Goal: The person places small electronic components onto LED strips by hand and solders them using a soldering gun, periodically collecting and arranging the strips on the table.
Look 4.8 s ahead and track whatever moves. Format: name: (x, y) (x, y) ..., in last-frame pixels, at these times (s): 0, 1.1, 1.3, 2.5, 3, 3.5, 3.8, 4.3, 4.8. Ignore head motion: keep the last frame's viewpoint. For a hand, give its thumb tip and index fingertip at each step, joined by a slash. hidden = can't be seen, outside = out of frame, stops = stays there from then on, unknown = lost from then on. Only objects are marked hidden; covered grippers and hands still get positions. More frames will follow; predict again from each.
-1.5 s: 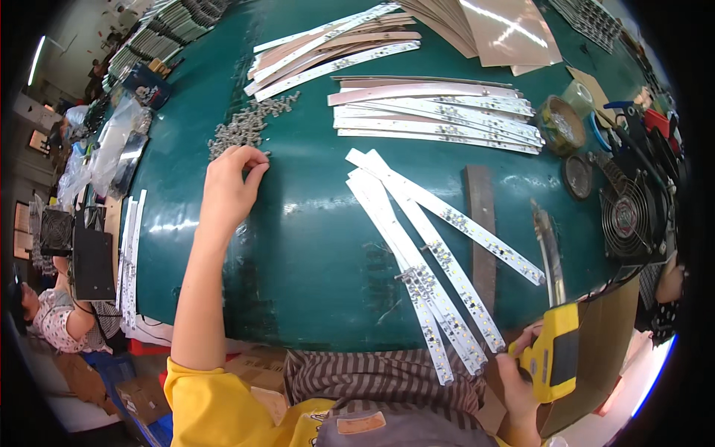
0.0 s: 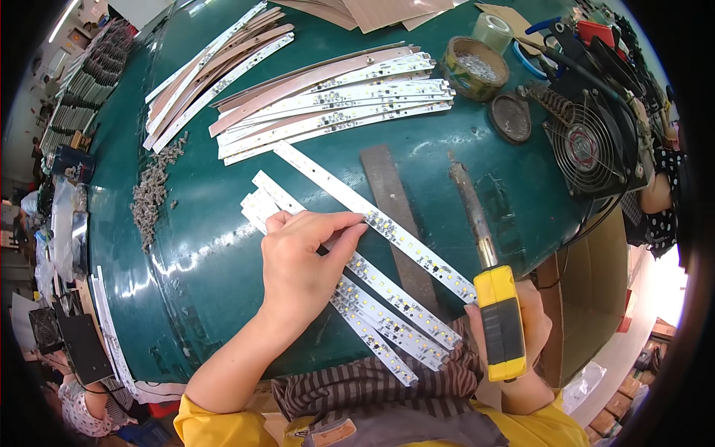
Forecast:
yellow soldering gun: (496, 296) (494, 290) (491, 289) (493, 283) (516, 275) (560, 216) (550, 107) (523, 268) (598, 205)
white LED strip: (380, 221) (380, 221) (380, 221) (380, 221) (380, 221) (380, 221) (380, 221) (380, 225) (354, 302)
left hand: (358, 231)/(355, 220) (359, 232)/(357, 226) (357, 231)/(356, 227) (357, 231)/(356, 226) (358, 231)/(355, 227) (357, 232)/(353, 227) (350, 233)/(348, 225) (321, 200)/(351, 185) (343, 333)/(371, 254)
right hand: (471, 312)/(498, 289) (474, 332)/(481, 305) (472, 330)/(478, 306) (475, 329)/(483, 301) (493, 322)/(507, 281) (532, 265)/(548, 226) (536, 137)/(550, 131) (464, 317)/(499, 280) (541, 253)/(558, 206)

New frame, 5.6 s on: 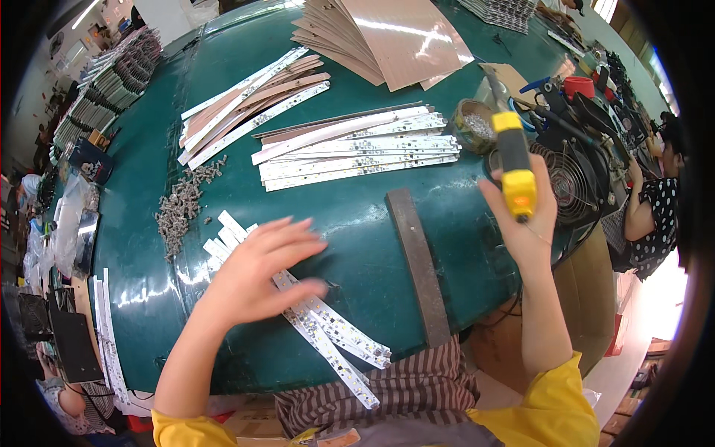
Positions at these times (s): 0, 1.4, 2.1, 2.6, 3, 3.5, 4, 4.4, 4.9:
yellow soldering gun: (511, 145) (569, 269) (536, 288) (541, 293) (533, 291) (521, 287) (514, 275) stops
bundle of white and brown-backed LED strips: (360, 163) (402, 212) (393, 243) (388, 246) (386, 245) (379, 239) stops
left hand: (319, 293)/(326, 236) (367, 217)/(397, 195) (395, 266)/(419, 250) (392, 273)/(407, 258) (366, 237)/(380, 229) (256, 266)/(251, 257) (211, 225)/(204, 218) (211, 227)/(204, 222) (214, 222)/(204, 216)
right hand: (485, 188)/(509, 160) (526, 297)/(538, 280) (490, 320)/(511, 300) (492, 327)/(515, 300) (484, 329)/(506, 302) (495, 323)/(490, 301) (504, 308)/(493, 277) stops

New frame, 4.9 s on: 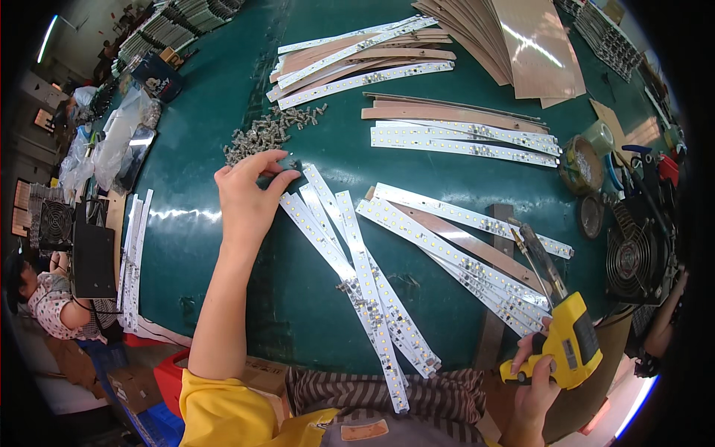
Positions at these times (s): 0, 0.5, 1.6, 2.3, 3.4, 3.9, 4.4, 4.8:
yellow soldering gun: (569, 322) (568, 321) (570, 315) (572, 317) (567, 314) (561, 333) (545, 356) (539, 362)
small grey electronic component: (295, 165) (294, 163) (294, 168) (290, 170) (283, 168) (443, 275) (457, 283) (462, 285)
left hand: (291, 173)/(281, 163) (291, 169)/(285, 167) (292, 173)/(285, 169) (285, 176)/(283, 174) (284, 177)/(279, 176) (429, 279)/(427, 264) (438, 287)/(441, 276) (445, 287)/(446, 280)
right hand: (549, 351)/(549, 317) (548, 348)/(548, 315) (536, 348)/(543, 321) (538, 349)/(546, 319) (533, 348)/(541, 326) (527, 364)/(536, 334) (523, 386)/(520, 352) (511, 393)/(514, 358)

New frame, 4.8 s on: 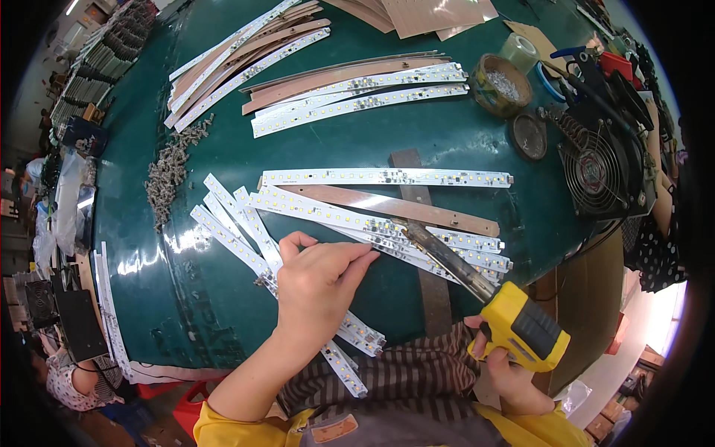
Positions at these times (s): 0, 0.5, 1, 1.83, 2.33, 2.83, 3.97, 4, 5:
yellow soldering gun: (512, 312) (510, 320) (488, 326) (482, 328) (518, 319) (555, 282) (494, 333) (491, 333) (529, 311)
white LED strip: (378, 244) (378, 244) (378, 244) (378, 244) (378, 244) (389, 240) (347, 265) (350, 266) (340, 282)
small grey electronic component: hidden hidden hidden hidden hidden hidden (295, 201) (313, 207) (367, 245)
left hand: (369, 256)/(365, 249) (368, 261)/(371, 256) (367, 261)/(364, 256) (365, 264)/(365, 261) (365, 263)/(363, 261) (336, 261)/(333, 253) (290, 206)/(281, 193) (305, 217)/(298, 204) (360, 261)/(365, 252)
right hand: (484, 354)/(483, 313) (480, 359)/(481, 321) (469, 353)/(472, 337) (462, 354)/(469, 337) (490, 357)/(492, 320) (500, 302)/(529, 273) (425, 354)/(449, 323) (430, 358)/(444, 331) (482, 337)/(499, 320)

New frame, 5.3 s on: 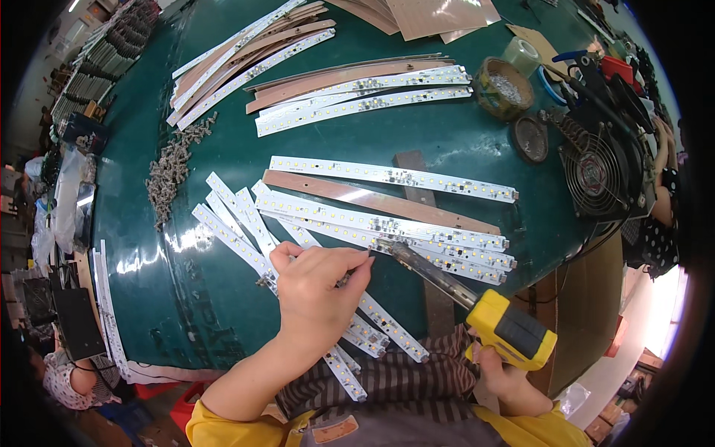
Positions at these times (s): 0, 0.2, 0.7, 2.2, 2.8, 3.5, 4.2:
yellow soldering gun: (495, 317) (486, 319) (480, 322) (529, 272) (497, 322) (526, 299) (533, 296)
white LED strip: (379, 241) (379, 241) (379, 241) (369, 245) (354, 273) (357, 279) (357, 279)
left hand: (364, 262)/(363, 259) (365, 263)/(363, 260) (363, 262)/(362, 263) (190, 171)/(186, 171) (194, 190)/(187, 182) (232, 164)/(233, 153) (231, 166)/(238, 149)
right hand: (471, 350)/(473, 333) (463, 352)/(466, 333) (462, 349)/(466, 335) (488, 297)/(514, 274) (442, 359)/(478, 322) (478, 339)/(500, 308) (490, 329)/(508, 302)

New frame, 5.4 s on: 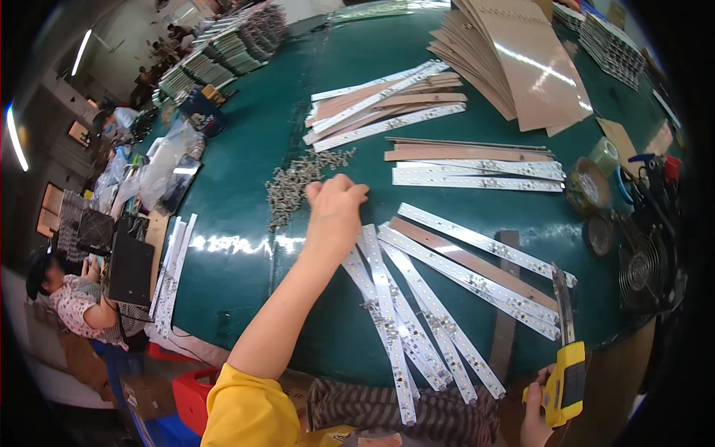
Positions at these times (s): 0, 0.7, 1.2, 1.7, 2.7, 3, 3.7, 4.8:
yellow soldering gun: (567, 365) (556, 377) (552, 379) (549, 381) (539, 380) (526, 374) (534, 376) (568, 350)
small grey electronic component: (366, 192) (466, 291) (463, 290) (464, 288) (462, 291) stops
left hand: (358, 196)/(365, 192) (457, 298)/(459, 287) (455, 296)/(457, 288) (456, 297)/(458, 289) (452, 300)/(459, 293) (450, 299)/(456, 295) (453, 302)/(456, 297) (322, 176)/(315, 169)
right hand: (532, 388)/(548, 371) (515, 393)/(536, 378) (511, 396)/(533, 381) (512, 401)/(532, 378) (509, 398)/(517, 386) (501, 394)/(511, 380) (504, 399)/(510, 386) (541, 360)/(569, 339)

